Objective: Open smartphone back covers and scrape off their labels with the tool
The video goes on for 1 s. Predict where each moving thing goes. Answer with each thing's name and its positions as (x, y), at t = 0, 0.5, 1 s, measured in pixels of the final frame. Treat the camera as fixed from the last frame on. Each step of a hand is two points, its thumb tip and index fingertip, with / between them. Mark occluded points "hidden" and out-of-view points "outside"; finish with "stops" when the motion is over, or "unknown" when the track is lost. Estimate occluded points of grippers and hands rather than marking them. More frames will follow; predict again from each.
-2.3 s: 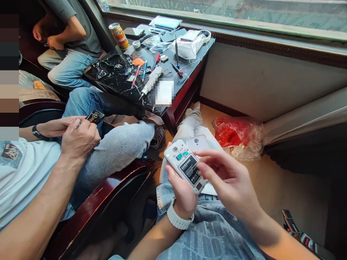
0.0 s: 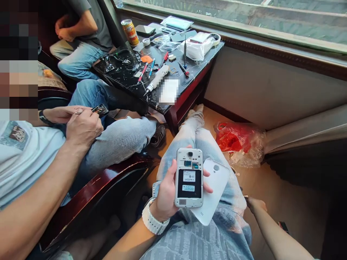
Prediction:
left hand: (176, 157)/(189, 148) (180, 158)/(186, 146) (172, 169)/(179, 150)

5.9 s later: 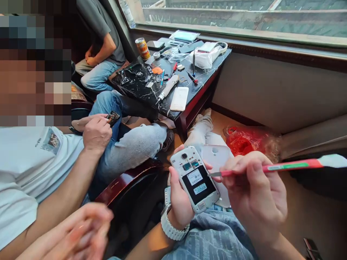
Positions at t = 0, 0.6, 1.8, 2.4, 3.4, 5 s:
red scraping tool: (277, 168) (263, 220) hidden (236, 171) (230, 168) (265, 179)
right hand: (249, 162)/(234, 175) (221, 199)/(219, 193) unknown

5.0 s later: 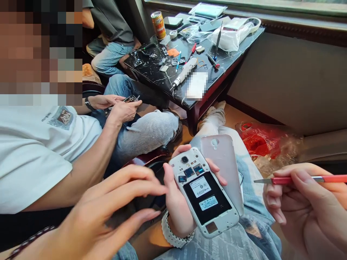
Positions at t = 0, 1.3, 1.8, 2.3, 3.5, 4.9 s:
white smartphone: hidden (198, 197) (200, 193) stops
red scraping tool: (309, 179) (312, 175) (317, 190) (256, 230) (255, 224) (257, 226)
right hand: (288, 166)/(279, 176) (278, 169)/(273, 175) (289, 184)/(269, 186) (233, 207)/(218, 197) (229, 197)/(218, 193) (228, 199)/(213, 194)

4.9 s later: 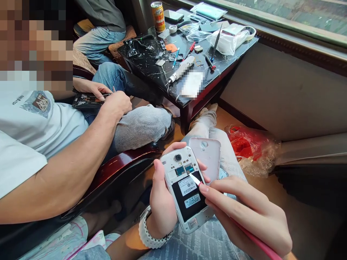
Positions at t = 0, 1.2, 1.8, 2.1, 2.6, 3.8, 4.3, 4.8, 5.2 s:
white smartphone: (188, 189) (188, 189) (189, 187) (189, 180) (193, 183) (192, 183) (196, 192) stops
red scraping tool: (236, 222) (243, 223) (258, 215) (235, 212) (207, 207) (291, 194) (281, 223) (267, 218) (265, 214)
left hand: (157, 156)/(179, 147) (156, 155)/(185, 147) (159, 156)/(182, 148) (161, 155)/(180, 146) (165, 159)/(184, 149) (157, 156)/(183, 147) (160, 160)/(184, 149) (161, 161)/(190, 150) (163, 161)/(190, 151)
right hand: (213, 197)/(199, 192) (216, 194)/(204, 190) (216, 189)/(208, 187) (212, 175)/(204, 173) (207, 181)/(199, 176) (269, 180)/(241, 186) (235, 198)/(229, 185) (229, 197)/(225, 185) (226, 194)/(222, 185)

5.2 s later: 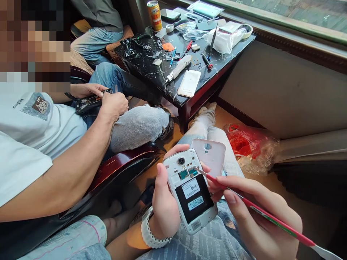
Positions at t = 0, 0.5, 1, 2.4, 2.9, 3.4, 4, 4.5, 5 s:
white smartphone: (190, 190) (190, 189) (187, 186) (190, 178) (190, 191) (193, 196) (193, 195) stops
red scraping tool: (258, 209) (260, 213) (279, 209) (251, 187) (248, 224) (240, 229) (236, 226) stops
left hand: (159, 159)/(186, 150) (162, 158)/(181, 148) (157, 152)/(182, 145) (186, 156)/(186, 137) (159, 148)/(191, 144) (161, 150)/(194, 147) (162, 152)/(192, 148) (167, 152)/(191, 148) (166, 153)/(190, 148)
right hand: (221, 191)/(216, 182) (222, 192)/(215, 187) (250, 183)/(238, 174) (249, 172)/(234, 167) (221, 213)/(220, 201) (217, 213)/(217, 206) (214, 207)/(214, 204) (216, 208)/(217, 205) (217, 206)/(215, 208)

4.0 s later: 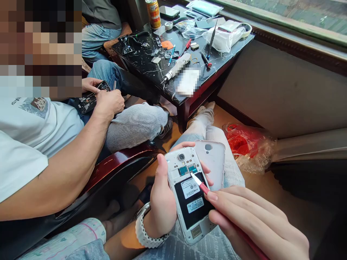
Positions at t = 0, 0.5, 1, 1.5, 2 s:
right hand: (212, 206)/(212, 203) (213, 206)/(214, 203) (215, 204)/(212, 206) (212, 206)/(206, 204) (220, 206)/(215, 198)

